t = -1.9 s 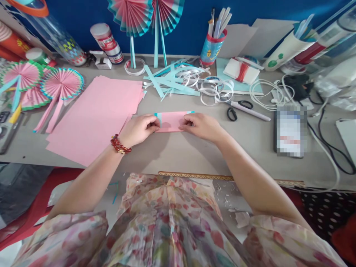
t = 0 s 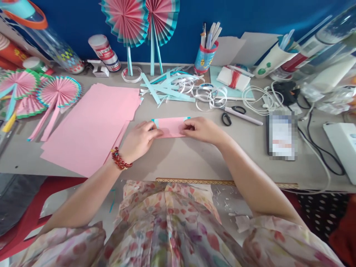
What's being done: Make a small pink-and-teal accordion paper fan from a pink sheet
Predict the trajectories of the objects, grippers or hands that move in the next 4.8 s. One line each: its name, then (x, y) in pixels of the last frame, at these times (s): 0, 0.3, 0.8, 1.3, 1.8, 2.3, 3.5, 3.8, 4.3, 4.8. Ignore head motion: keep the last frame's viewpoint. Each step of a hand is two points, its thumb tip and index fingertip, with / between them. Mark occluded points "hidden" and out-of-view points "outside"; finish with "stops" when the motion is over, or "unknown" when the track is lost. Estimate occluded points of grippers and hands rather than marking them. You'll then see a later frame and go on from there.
pleated pink paper with teal edges: (171, 127) (172, 127) (171, 127) (171, 127) (171, 128) (171, 127) (176, 121) (172, 136) (167, 138) (174, 136)
left hand: (155, 134)/(163, 135) (154, 134)/(162, 136) (154, 134)/(162, 136) (153, 134)/(161, 136) (154, 134)/(159, 132) (158, 136)/(162, 135) (157, 133)/(173, 124) (160, 138)/(169, 133) (164, 134)/(164, 135) (171, 129)/(171, 133)
right hand: (182, 132)/(183, 134) (186, 130)/(193, 133) (186, 132)/(192, 135) (185, 134)/(190, 132) (187, 132)/(188, 133) (187, 134)/(182, 136) (181, 140)/(176, 128) (181, 137)/(176, 134) (180, 138)/(178, 132) (176, 129)/(176, 133)

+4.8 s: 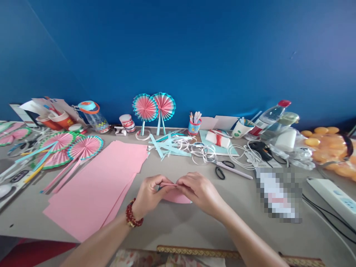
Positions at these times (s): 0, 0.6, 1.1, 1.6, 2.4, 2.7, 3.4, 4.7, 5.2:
pleated pink paper with teal edges: (176, 192) (177, 194) (176, 192) (175, 192) (176, 186) (175, 187) (176, 185) (173, 180) (173, 188)
left hand: (173, 185)/(173, 188) (173, 187)/(177, 190) (168, 186)/(170, 186) (168, 187)/(170, 188) (160, 184)/(164, 183) (161, 185)/(166, 184) (158, 182)/(162, 181) (156, 185)/(160, 186) (157, 198)/(158, 201)
right hand: (177, 185)/(178, 189) (182, 186)/(184, 194) (182, 188)/(185, 190) (183, 185)/(185, 192) (188, 183)/(188, 186) (187, 183)/(190, 189) (188, 181)/(191, 186) (189, 183)/(186, 185) (183, 198)/(183, 200)

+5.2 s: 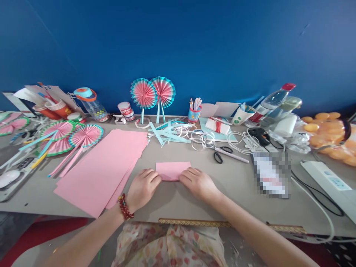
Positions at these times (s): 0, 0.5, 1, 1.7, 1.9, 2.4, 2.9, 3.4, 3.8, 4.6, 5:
pleated pink paper with teal edges: (173, 171) (166, 170) (165, 170) (165, 170) (165, 171) (165, 171) (167, 170) (169, 170) (169, 170) (173, 170) (173, 169)
left hand: (158, 180)/(159, 183) (160, 172)/(160, 174) (160, 173)/(160, 174) (158, 175)/(160, 177) stops
right hand: (182, 179)/(182, 182) (172, 171)/(175, 171) (171, 172)/(173, 172) (172, 172)/(174, 174) (173, 172)/(173, 175) (173, 172)/(173, 175) (178, 172)/(181, 174) (182, 171)/(182, 173) (181, 171)/(182, 173) (188, 172)/(192, 173) (187, 172)/(191, 171)

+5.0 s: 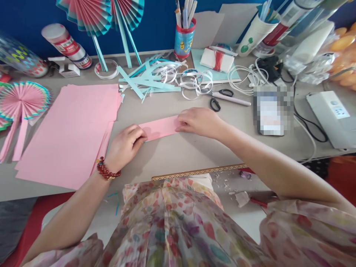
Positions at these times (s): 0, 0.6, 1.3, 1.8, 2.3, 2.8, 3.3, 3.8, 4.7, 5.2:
pleated pink paper with teal edges: (160, 128) (160, 128) (154, 129) (162, 116) (166, 119) (163, 121) (157, 127) (161, 129) (154, 129) (154, 129)
left hand: (145, 137)/(146, 140) (144, 137)/(144, 140) (141, 135)/(146, 136) (153, 138)/(151, 117) (154, 130)/(161, 115) (150, 129)/(154, 127) (145, 136)/(149, 134) (148, 139)/(147, 142) (147, 132)/(147, 135) (147, 130)/(146, 132)
right hand: (178, 128)/(183, 126) (182, 125)/(185, 126) (168, 134)/(168, 132) (155, 133)/(157, 123) (160, 131)/(155, 135) (170, 138)/(165, 133) (171, 132)/(167, 133) (167, 137)/(169, 139) (163, 129)/(165, 131) (164, 128)/(164, 130)

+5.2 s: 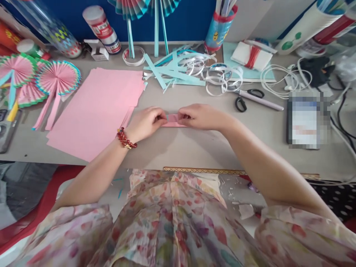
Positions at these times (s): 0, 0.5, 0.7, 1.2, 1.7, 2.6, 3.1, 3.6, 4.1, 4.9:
pleated pink paper with teal edges: (173, 120) (173, 119) (173, 119) (174, 119) (173, 119) (174, 120) (175, 120) (180, 119) stops
right hand: (184, 120)/(183, 123) (183, 118)/(184, 120) (179, 119)/(186, 119) (179, 118)/(183, 119) (184, 120)/(182, 123) (182, 121)/(181, 124) (182, 120)/(183, 122) (198, 118)/(200, 122) (195, 119)/(202, 123) (195, 121)/(198, 123)

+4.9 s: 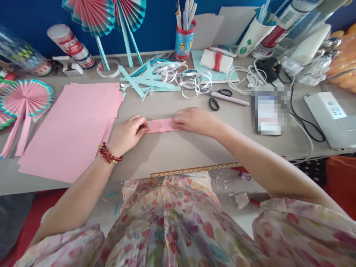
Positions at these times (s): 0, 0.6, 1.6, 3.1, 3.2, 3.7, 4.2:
pleated pink paper with teal edges: (161, 125) (163, 126) (165, 124) (166, 125) (167, 123) (158, 127) (150, 133)
left hand: (148, 128)/(146, 130) (147, 128)/(146, 130) (172, 159)/(167, 125) (155, 131)/(164, 127) (150, 127)/(160, 126) (147, 127)/(158, 123) (146, 124)/(150, 131)
right hand: (175, 125)/(178, 127) (174, 124)/(179, 119) (177, 127)/(179, 121) (178, 125)/(174, 125) (177, 123)/(173, 114) (159, 90)/(166, 100) (151, 78)/(164, 97)

